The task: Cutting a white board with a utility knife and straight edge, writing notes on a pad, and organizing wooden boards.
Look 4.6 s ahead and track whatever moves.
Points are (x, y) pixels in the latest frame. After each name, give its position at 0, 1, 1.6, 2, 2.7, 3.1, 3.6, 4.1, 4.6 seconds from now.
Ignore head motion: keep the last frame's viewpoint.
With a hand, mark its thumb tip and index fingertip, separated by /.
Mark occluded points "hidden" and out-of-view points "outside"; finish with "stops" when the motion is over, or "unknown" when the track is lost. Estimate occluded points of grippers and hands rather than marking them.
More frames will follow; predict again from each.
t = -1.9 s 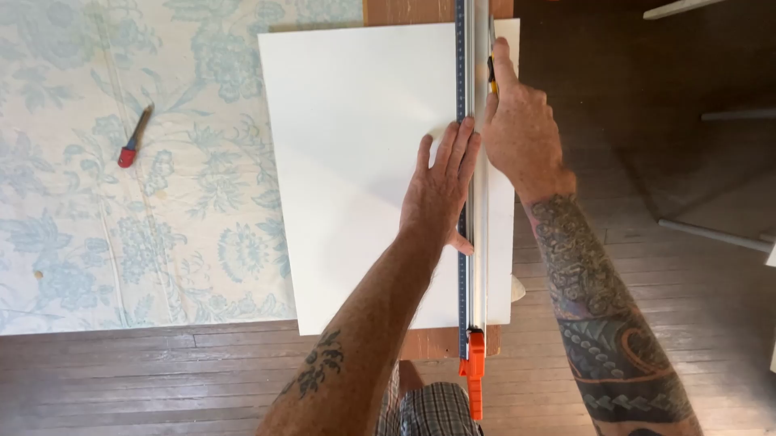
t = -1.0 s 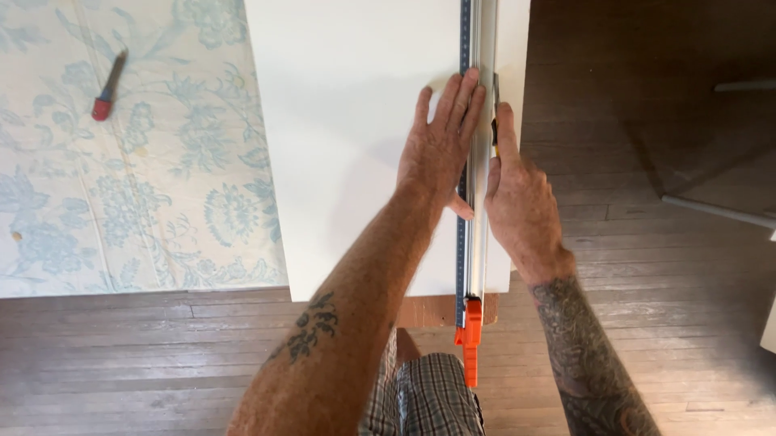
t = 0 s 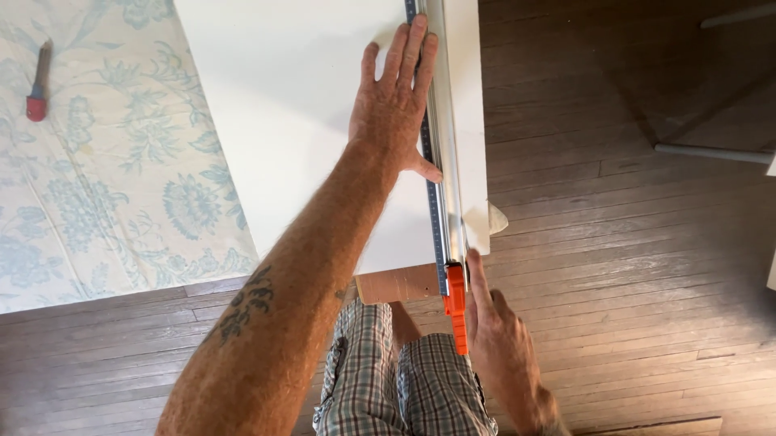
yellow and black utility knife: (470, 283) outside outside outside (457, 96) (464, 180) (471, 290) (497, 315) outside
right hand: (468, 301)/(476, 253) outside outside outside (454, 121)/(462, 58) (462, 202)/(475, 148) (471, 310)/(478, 265) (496, 338)/(501, 284) outside

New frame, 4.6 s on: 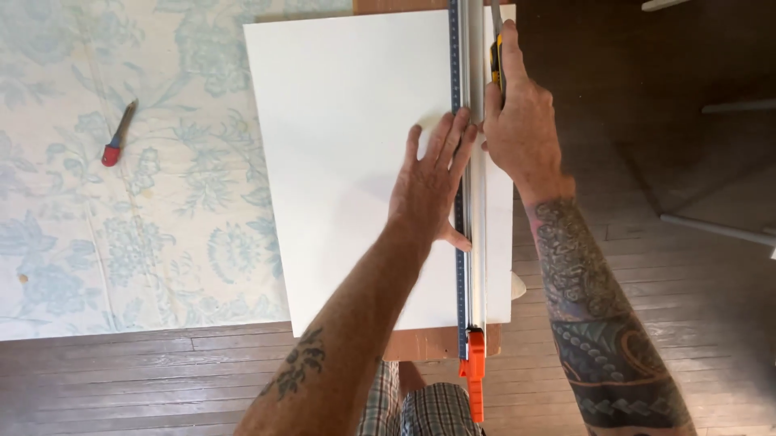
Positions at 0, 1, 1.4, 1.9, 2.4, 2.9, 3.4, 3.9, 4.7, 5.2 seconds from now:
yellow and black utility knife: (497, 63) (488, 85) (490, 149) (491, 243) (488, 342) (525, 365) (493, 58) (487, 66) (491, 204) (490, 329)
right hand: (496, 83)/(508, 20) (487, 105)/(494, 47) (486, 168)/(497, 112) (486, 263)/(498, 214) (487, 356)/(496, 312) (514, 386)/(534, 335) (494, 83)/(502, 18) (484, 85)/(493, 28) (487, 225)/(499, 174) (488, 341)/(499, 297)

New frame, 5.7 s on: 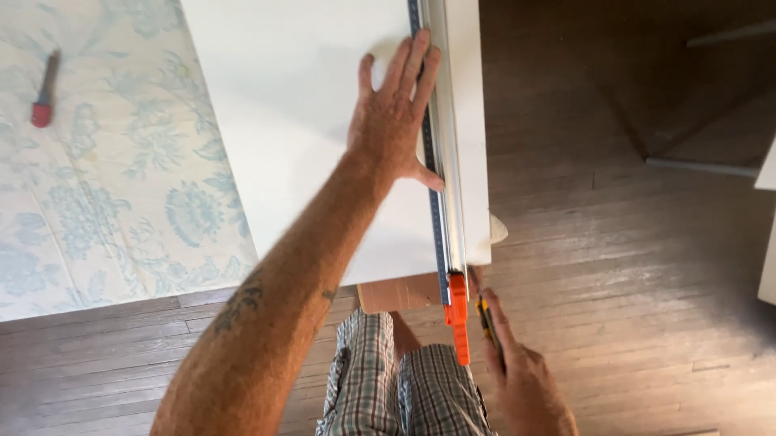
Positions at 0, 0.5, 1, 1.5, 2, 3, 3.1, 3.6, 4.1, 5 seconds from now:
yellow and black utility knife: (489, 325) outside outside (451, 56) (462, 163) (479, 325) (495, 329) outside outside outside
left hand: (440, 193)/(437, 52) (441, 191)/(436, 52) (442, 191)/(436, 51) (440, 190)/(435, 52) (442, 194)/(435, 52) (442, 189)/(438, 48) (440, 193)/(435, 53) (443, 190)/(437, 52) (429, 134)/(435, 43) (439, 155)/(430, 43)
right hand: (484, 342)/(488, 289) outside outside (447, 75)/(454, 10) (460, 187)/(470, 131) (478, 344)/(481, 296) (488, 348)/(498, 297) (450, 11)/outside outside outside

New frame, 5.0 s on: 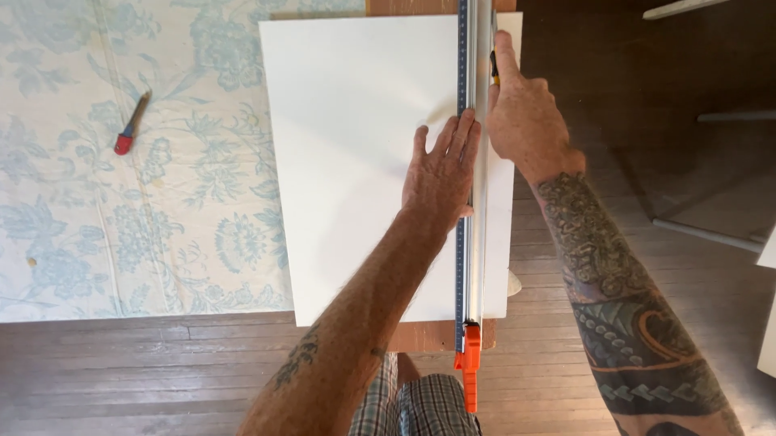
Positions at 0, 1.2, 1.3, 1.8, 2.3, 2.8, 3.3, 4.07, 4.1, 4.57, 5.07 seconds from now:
yellow and black utility knife: (495, 69) (488, 243) (486, 268) (487, 373) (466, 304) (389, 231) (401, 234) stops
orange spring clamp: (469, 362) (469, 362) (469, 362) (469, 362) (469, 362) (465, 346) (457, 359) (222, 125) (210, 91) outside outside
left hand: (470, 216)/(475, 122) (467, 215)/(475, 121) (464, 213)/(473, 120) (459, 211)/(471, 120) (466, 324)/(462, 287) (400, 262)/(370, 232) (437, 292)/(461, 266) (235, 124)/(190, 109) (224, 90)/(172, 77) (469, 77)/(422, 19) (538, 40)/outside
right hand: (491, 85)/(501, 30) (486, 266)/(501, 220) (487, 286)/(497, 242) (485, 396)/(494, 347) (463, 331)/(463, 304) (434, 357)/(447, 362) (446, 368)/(452, 382) (440, 282)/(433, 254) (444, 270)/(438, 244) (557, 9)/outside (531, 12)/(544, 0)

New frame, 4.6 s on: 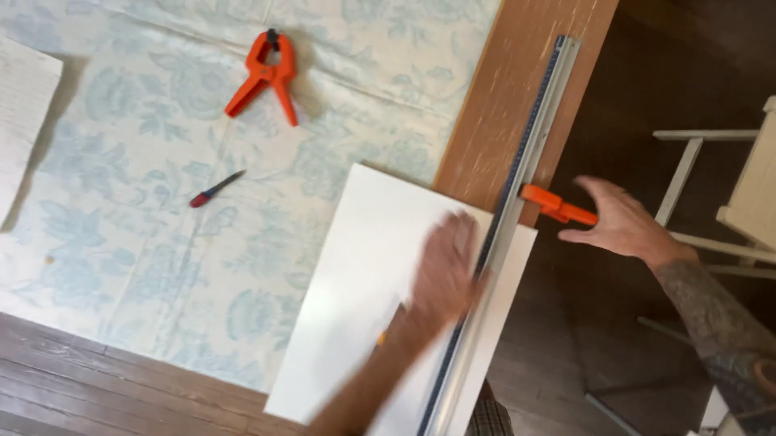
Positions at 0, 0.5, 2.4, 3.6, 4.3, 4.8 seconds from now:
metal straight edge with blue scale: (498, 242) (498, 242) (205, 144) (224, 102) stops
orange spring clamp: (555, 207) (544, 205) (342, 79) stops
white board: (400, 321) (400, 321) (400, 321) (440, 326) (470, 305) (462, 294)
left hand: (489, 267)/(470, 215) (543, 256)/(512, 214) (182, 258)/(152, 243) (369, 315)/(342, 282) (496, 281)/(515, 234) (499, 280)/(513, 235)
right hand: (560, 242)/(577, 184) (541, 227)/(551, 221) unknown

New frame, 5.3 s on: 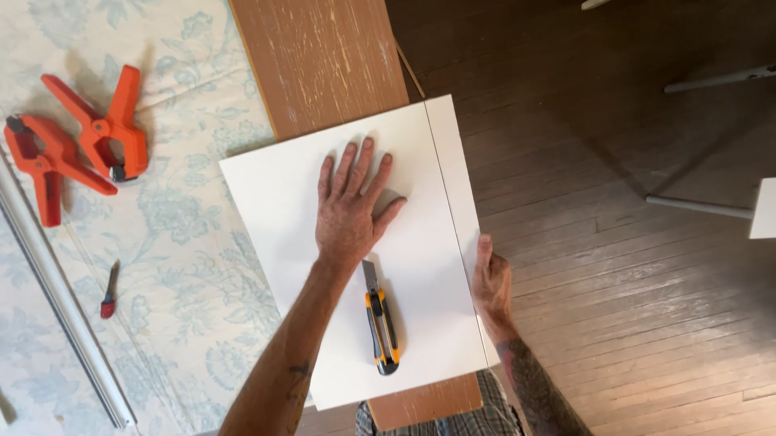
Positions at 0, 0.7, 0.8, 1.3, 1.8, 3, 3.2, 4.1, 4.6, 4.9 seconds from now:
yellow and black utility knife: (380, 323) (380, 323) (380, 323) (478, 236) (446, 162) (456, 193) (461, 233) (470, 224) (474, 219) (463, 169)
left hand: (407, 199)/(393, 158) (397, 195)/(382, 159) (379, 188)/(375, 157) (412, 205)/(406, 166) (428, 227)/(421, 170) (429, 219)/(417, 173) (428, 219)/(414, 175) (435, 194)/(421, 150) (467, 110)/(470, 80) (468, 118)/(474, 80)
right hand: (488, 242)/(475, 281) (462, 297)/(489, 282) (404, 330)/(438, 296) (451, 258)/(485, 225) (440, 183)/(446, 137) (453, 232)/(453, 183) (459, 265)/(462, 224) unknown

